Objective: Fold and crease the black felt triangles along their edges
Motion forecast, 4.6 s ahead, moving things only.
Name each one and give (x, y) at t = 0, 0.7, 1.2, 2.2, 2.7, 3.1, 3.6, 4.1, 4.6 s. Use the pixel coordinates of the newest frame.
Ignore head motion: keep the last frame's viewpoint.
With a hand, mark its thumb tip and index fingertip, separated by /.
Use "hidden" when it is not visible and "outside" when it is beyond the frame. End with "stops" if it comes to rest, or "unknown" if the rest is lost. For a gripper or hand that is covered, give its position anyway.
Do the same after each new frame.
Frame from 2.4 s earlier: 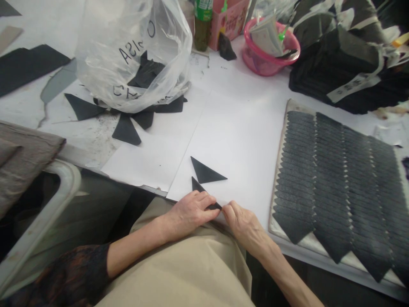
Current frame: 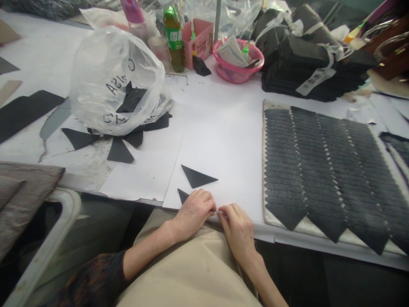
black felt triangle: (190, 207) (190, 208) (188, 207) (215, 207) (221, 205) (219, 208) stops
left hand: (215, 211)/(213, 212) (213, 215)/(211, 209) (206, 210)/(206, 215) (212, 190)/(215, 190) (218, 184)/(219, 182) (217, 184)/(215, 186) (216, 184)/(212, 188) stops
right hand: (222, 213)/(220, 215) (216, 210)/(216, 214) (222, 212)/(221, 211) (226, 188)/(220, 194) (219, 183)/(216, 186) (217, 186)/(213, 191) (215, 189)/(213, 192) (220, 187)/(215, 197) (218, 189)/(213, 198)

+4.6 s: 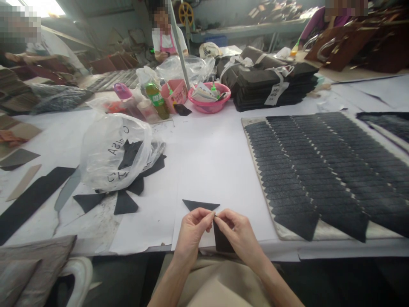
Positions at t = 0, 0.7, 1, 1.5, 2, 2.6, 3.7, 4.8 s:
black felt triangle: (222, 240) (223, 242) (223, 243) (215, 226) (213, 217) (213, 216) (210, 221) (210, 203)
left hand: (213, 213)/(213, 219) (212, 214)/(213, 219) (213, 215)/(213, 219) (198, 206)/(200, 208) (192, 205)/(192, 207) (195, 207)/(195, 206) (190, 211)/(192, 212) (170, 211)/(162, 203)
right hand: (216, 217)/(215, 227) (217, 218)/(216, 228) (217, 219)/(217, 228) (225, 228)/(227, 230) (233, 217)/(235, 221) (237, 214)/(235, 224) (232, 215)/(231, 226) (216, 209)/(216, 214)

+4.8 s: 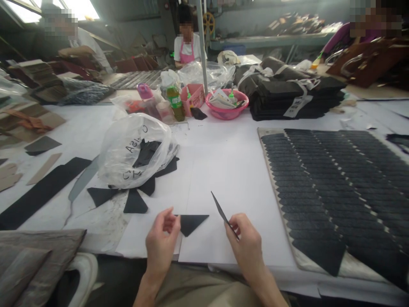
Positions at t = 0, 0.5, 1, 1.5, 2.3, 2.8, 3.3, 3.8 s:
black felt triangle: (224, 216) (213, 242) (222, 259) (223, 262) (233, 261) (222, 238) (215, 231) (215, 230)
left hand: (182, 219)/(174, 209) (216, 229)/(222, 231) (230, 247)/(235, 256) (220, 236)/(234, 258) (228, 239)/(231, 248) (215, 227)/(211, 236) (211, 225)/(205, 229) (210, 224)/(205, 230)
right hand: (230, 224)/(230, 229) (223, 256)/(222, 254) (227, 232)/(226, 233) (230, 230)/(231, 234) (231, 225)/(226, 225) (245, 225)/(233, 230) (249, 230)/(236, 235) (238, 234)/(236, 245)

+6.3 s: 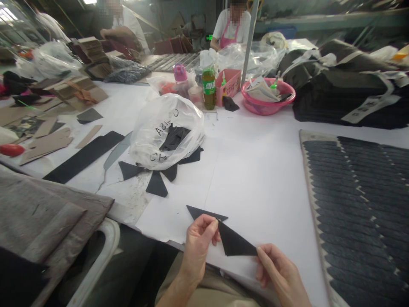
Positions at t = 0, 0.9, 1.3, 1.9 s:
black felt triangle: (235, 243) (233, 241) (226, 241) (195, 220)
left hand: (216, 220)/(217, 227) (217, 219)/(216, 224) (206, 217)/(207, 224) (178, 223)/(179, 216)

